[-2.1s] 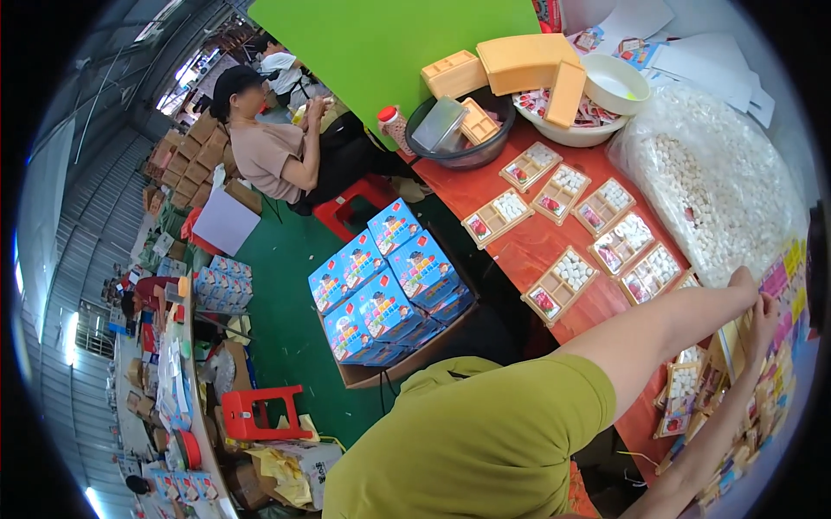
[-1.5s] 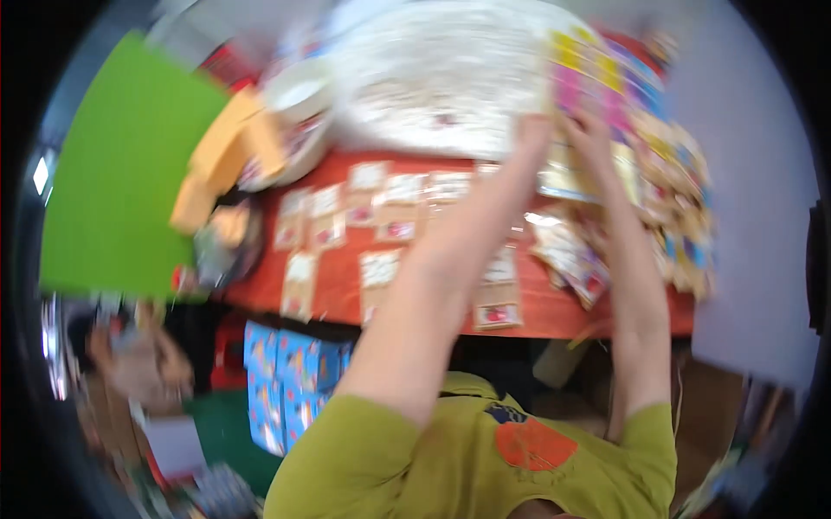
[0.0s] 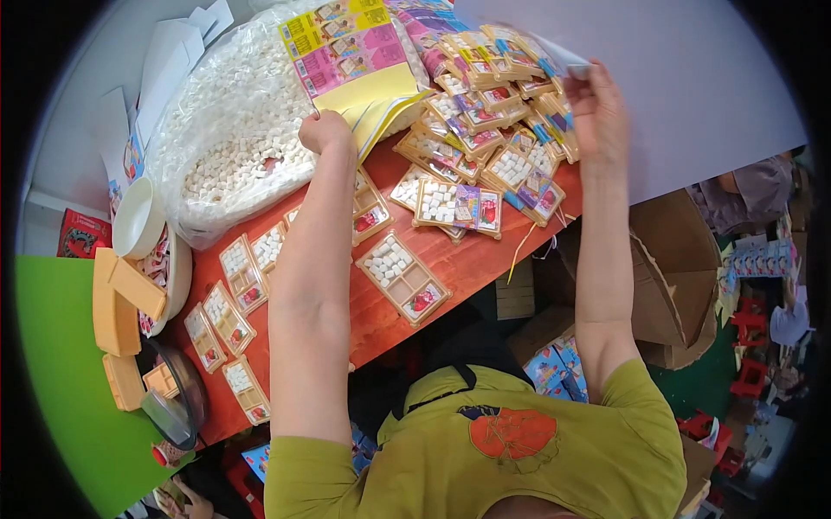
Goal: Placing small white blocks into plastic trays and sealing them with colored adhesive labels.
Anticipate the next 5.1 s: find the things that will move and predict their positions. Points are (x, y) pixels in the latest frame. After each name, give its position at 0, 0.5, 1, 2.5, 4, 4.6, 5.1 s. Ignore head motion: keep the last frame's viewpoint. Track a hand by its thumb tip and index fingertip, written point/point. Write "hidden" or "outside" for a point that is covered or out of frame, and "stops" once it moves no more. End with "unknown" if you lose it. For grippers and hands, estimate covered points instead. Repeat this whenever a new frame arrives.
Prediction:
yellow label backing sheet: (356, 75) (370, 113) stops
purple adhesive label: (561, 54) (469, 223) (346, 344) (313, 351) (364, 389) (378, 428) (391, 429)
plastic tray of white blocks: (307, 340) (307, 340) (307, 340) (307, 340) (352, 388) (400, 435) (406, 439)
left hand: (328, 111)/(328, 113) (328, 150)/(366, 158) (295, 337)/(310, 319) (296, 361)/(270, 358) (358, 401)/(358, 384) (376, 440)/(371, 434) (394, 443)/(386, 433)
right hand: (589, 70)/(582, 60) (480, 264)/(468, 254) (433, 343)/(411, 348) (345, 323)/(327, 325) (374, 373)/(359, 369) (405, 396)/(393, 396) (418, 408)/(404, 420)

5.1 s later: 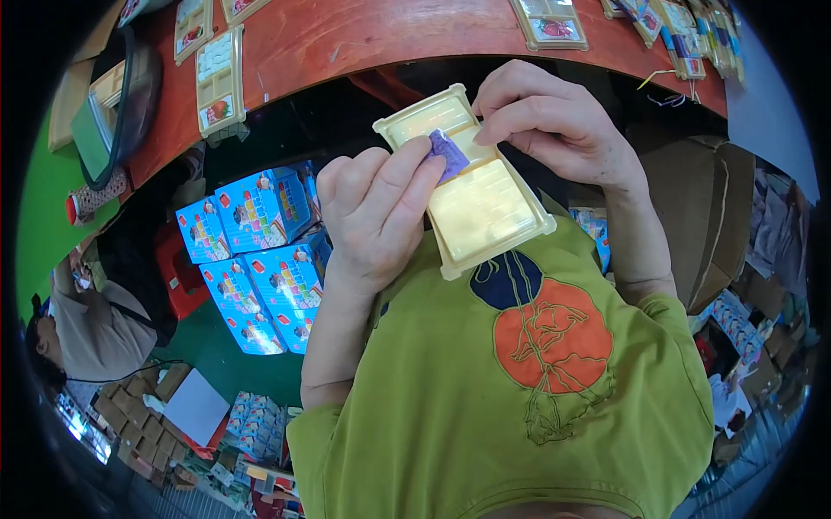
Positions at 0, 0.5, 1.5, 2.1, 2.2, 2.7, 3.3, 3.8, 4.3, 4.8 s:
purple adhesive label: (447, 154) (476, 171) (495, 9) hidden hidden hidden hidden hidden hidden hidden
plastic tray of white blocks: (465, 182) (476, 196) outside hidden hidden hidden hidden hidden hidden hidden
plastic tray of white blocks: (549, 16) (549, 16) (549, 16) (549, 16) (549, 16) (510, 1) (433, 15) stops
left hand: (428, 189)/(437, 157) (456, 208)/(471, 174) (476, 20)/outside (448, 5)/outside (491, 11)/outside (535, 57)/(534, 15) unknown
right hand: (510, 139)/(489, 140) (515, 151)/(506, 141) (459, 18)/outside unknown

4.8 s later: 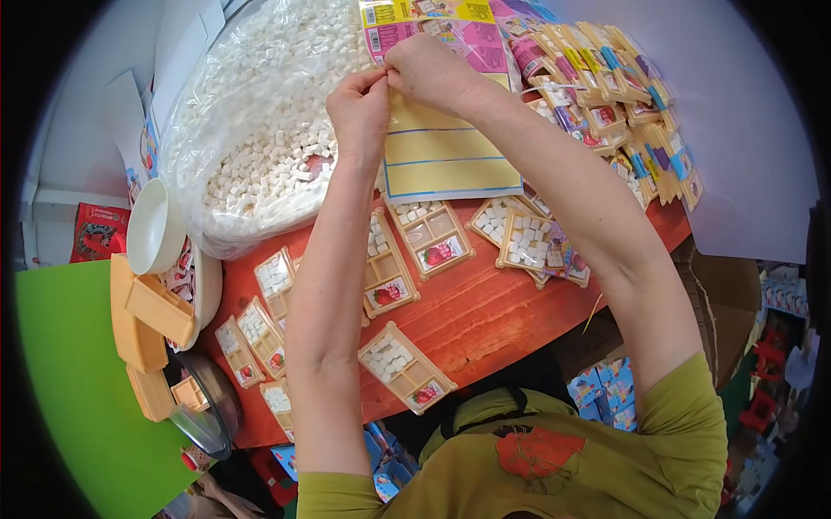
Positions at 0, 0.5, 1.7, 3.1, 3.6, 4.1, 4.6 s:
yellow label backing sheet: (441, 104) (441, 88) (452, 282) stops
plastic tray of white blocks: (406, 368) (406, 368) (406, 368) (406, 368) (406, 368) (406, 368) (420, 391)
pink adhesive label: (467, 57) (487, 14) (430, 491) (408, 437) (407, 431) (413, 427) (424, 432)
left hand: (384, 77)/(387, 73) (375, 73)/(373, 69) (358, 386)/(372, 371) (370, 389)/(362, 384) (383, 382)/(365, 377) (389, 392)/(382, 394) (396, 415)/(405, 394)
right hand: (391, 72)/(392, 70) (528, 0)/(520, 4) (472, 343)/(464, 290) (446, 328)/(434, 316) (442, 330)/(433, 319) (461, 351)/(418, 361) (466, 370)/(426, 381)

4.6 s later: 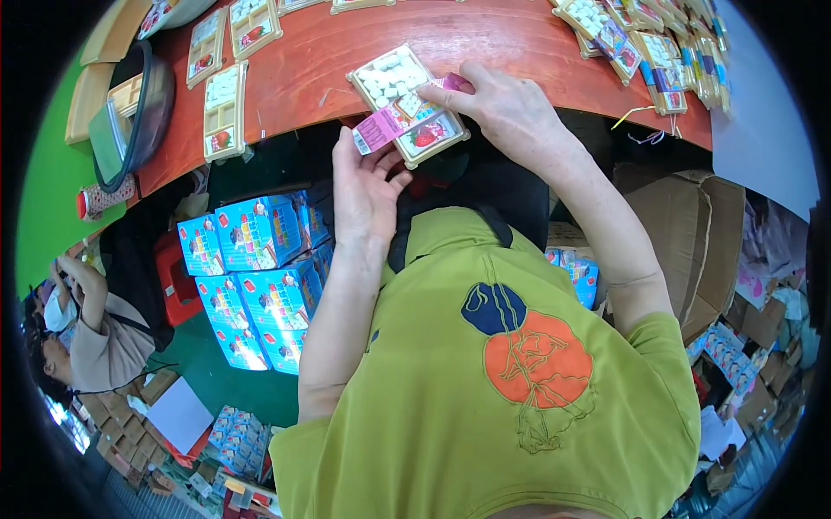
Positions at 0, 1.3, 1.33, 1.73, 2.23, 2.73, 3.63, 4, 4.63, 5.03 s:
plastic tray of white blocks: (408, 105) (424, 119) (425, 118) (428, 129) (401, 119) (412, 209) (415, 169) (452, 86) outside (702, 9)
pink adhesive label: (410, 110) (425, 137) (425, 137) (403, 161) (401, 153) (443, 186) (466, 125) (474, 106) (702, 5) (711, 5)
left hand: (360, 131)/(377, 125) (414, 147)/(413, 135) (411, 146)/(410, 134) (412, 166)/(406, 141) (399, 160)/(391, 132) (377, 189)/(350, 155) (435, 171)/(434, 157) (466, 113)/(437, 65) (432, 46)/(429, 30) outside
right hand: (472, 109)/(424, 89) (462, 134)/(442, 116) (457, 143)/(442, 123) (452, 172)/(431, 148) (451, 150)/(452, 127) (467, 202)/(457, 184) (472, 169)/(461, 148) (501, 77)/(489, 50) unknown

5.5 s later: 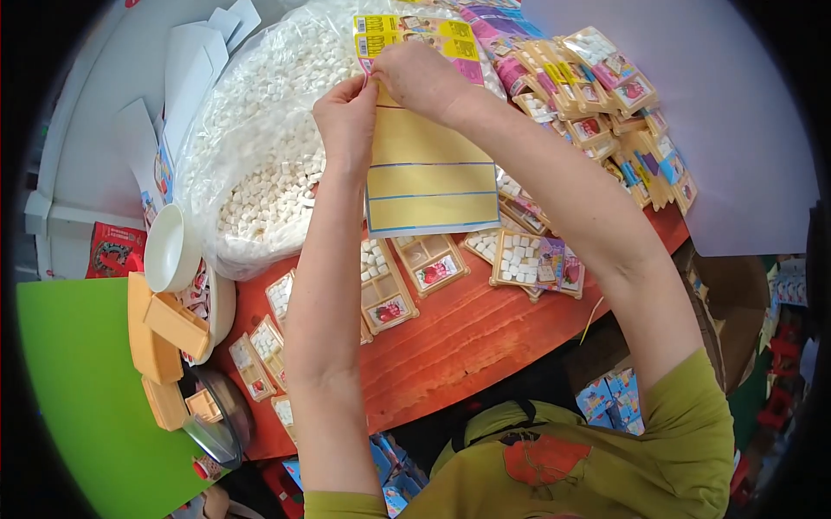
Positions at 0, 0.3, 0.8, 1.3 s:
yellow label backing sheet: (426, 130) (426, 132) (418, 120) (411, 106)
pink adhesive label: (448, 70) (368, 76) (408, 19) hidden
left hand: (374, 78)/(376, 80) (371, 87)/(375, 78) (361, 83)/(360, 86) (338, 85)/(330, 94)
right hand: (380, 76)/(384, 74) (382, 77)/(382, 75) (398, 48)/(404, 45) (759, 105)/(747, 89)

